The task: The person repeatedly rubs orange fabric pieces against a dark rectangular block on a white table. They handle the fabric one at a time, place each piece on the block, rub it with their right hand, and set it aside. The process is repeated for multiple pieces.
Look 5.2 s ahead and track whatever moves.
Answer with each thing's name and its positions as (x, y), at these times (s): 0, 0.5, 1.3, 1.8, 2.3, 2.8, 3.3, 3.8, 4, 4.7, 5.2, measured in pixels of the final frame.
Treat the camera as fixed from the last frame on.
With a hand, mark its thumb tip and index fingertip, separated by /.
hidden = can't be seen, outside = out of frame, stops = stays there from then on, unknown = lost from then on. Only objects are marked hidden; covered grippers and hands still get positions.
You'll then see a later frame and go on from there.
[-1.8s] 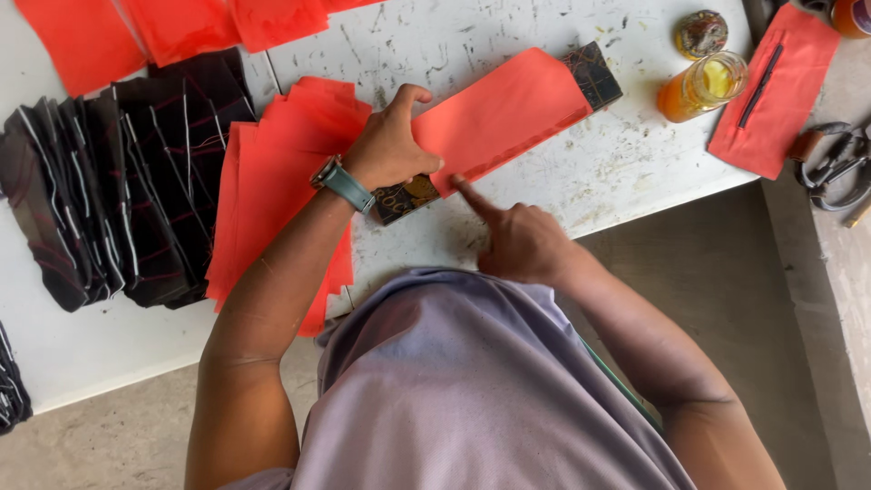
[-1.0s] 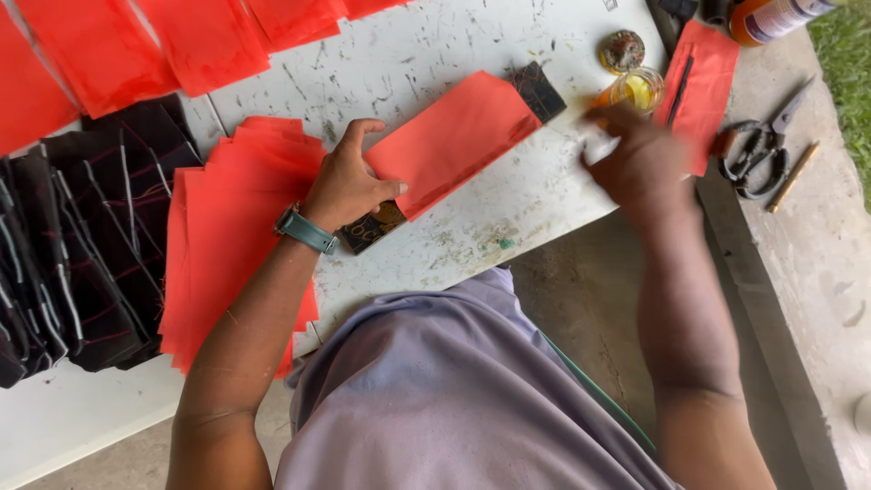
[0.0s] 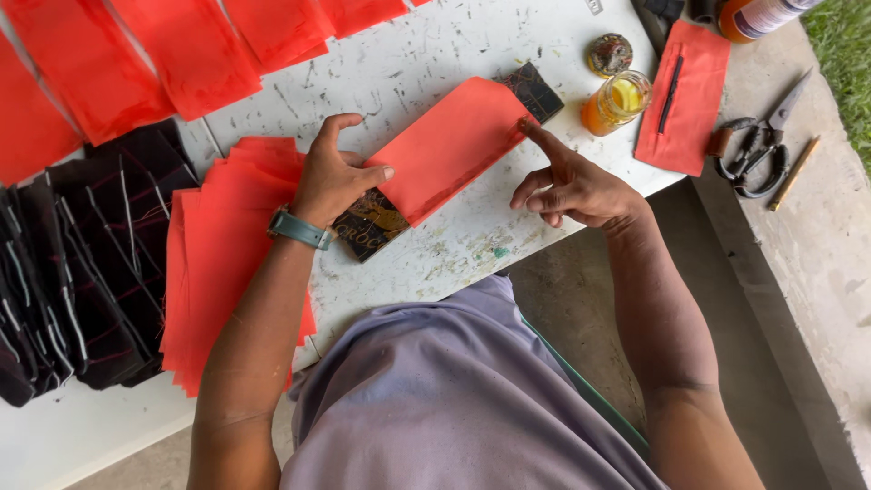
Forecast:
orange fabric piece: (450, 147) (454, 144) (452, 148) (468, 143) (503, 144) (528, 147) (422, 125) (415, 119) stops
left hand: (387, 173)/(358, 121) (387, 162)/(359, 116) (441, 108)/(427, 78) (489, 111)/(471, 90) (502, 144)/(495, 137) (524, 133)/(519, 110) (381, 76)/(372, 71) (363, 75)/(355, 69) stops
right hand: (533, 207)/(528, 121) (452, 287)/(413, 209) (487, 228)/(467, 158) (537, 184)/(523, 126) (567, 134)/(574, 62) (620, 132)/(640, 81) (610, 141)/(624, 99) (640, 153)/(655, 117) (597, 203)/(593, 117) (525, 242)/(506, 150) (479, 240)/(459, 161)

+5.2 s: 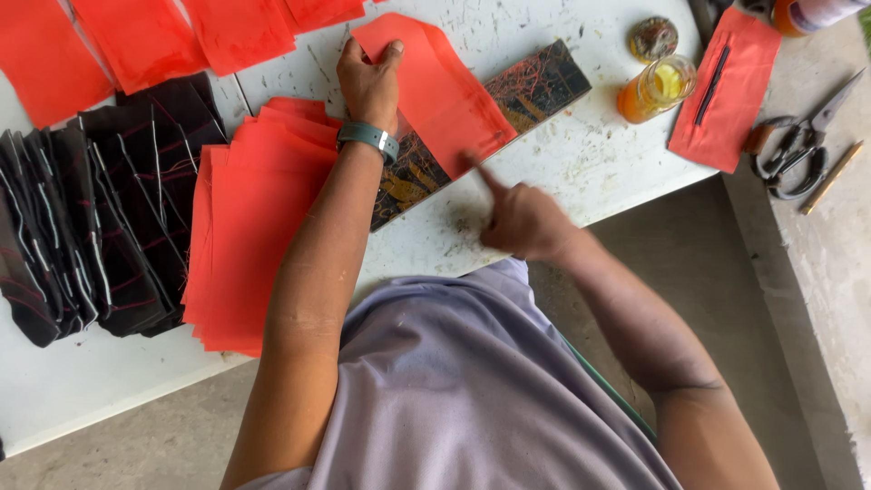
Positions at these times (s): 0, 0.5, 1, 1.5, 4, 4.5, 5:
orange fabric piece: (444, 93) (442, 91) (442, 96) (439, 93) outside (584, 29) (545, 68)
left hand: (396, 41)/(387, 37) (398, 41)/(384, 43) (397, 42)/(377, 38) (400, 39)/(379, 39) outside unknown
right hand: (497, 221)/(484, 138) (508, 199)/(476, 138) (518, 179)/(482, 148) (680, 114)/(686, 91) (668, 133)/(687, 86) (664, 137)/(681, 91) (695, 148)/(711, 109)

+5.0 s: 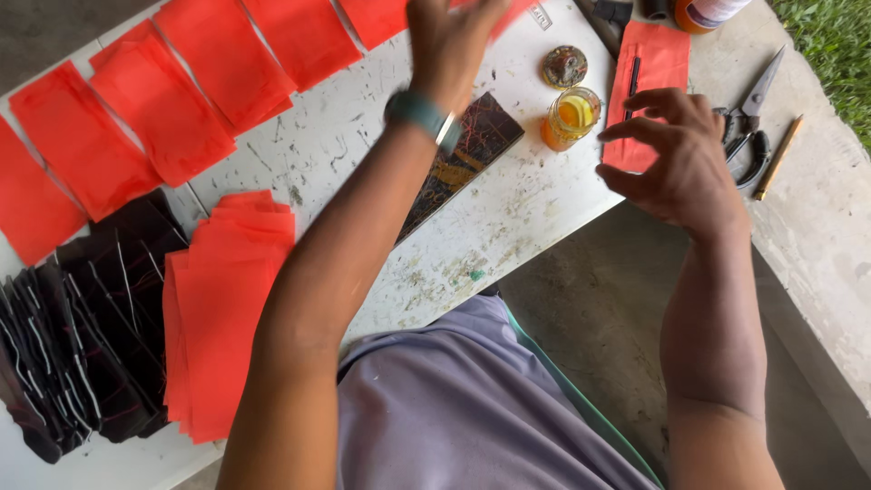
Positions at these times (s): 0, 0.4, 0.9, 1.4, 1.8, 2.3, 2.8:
orange fabric piece: (452, 121) (438, 144) (392, 185) (404, 179) (401, 174) (421, 168) (424, 172)
right hand: (606, 173)/(611, 136) (542, 230)/(561, 140) (472, 247)/(472, 165) (425, 296)/(392, 235) (578, 148)/(579, 117) (580, 142)/(582, 128) (481, 242)/(476, 164)

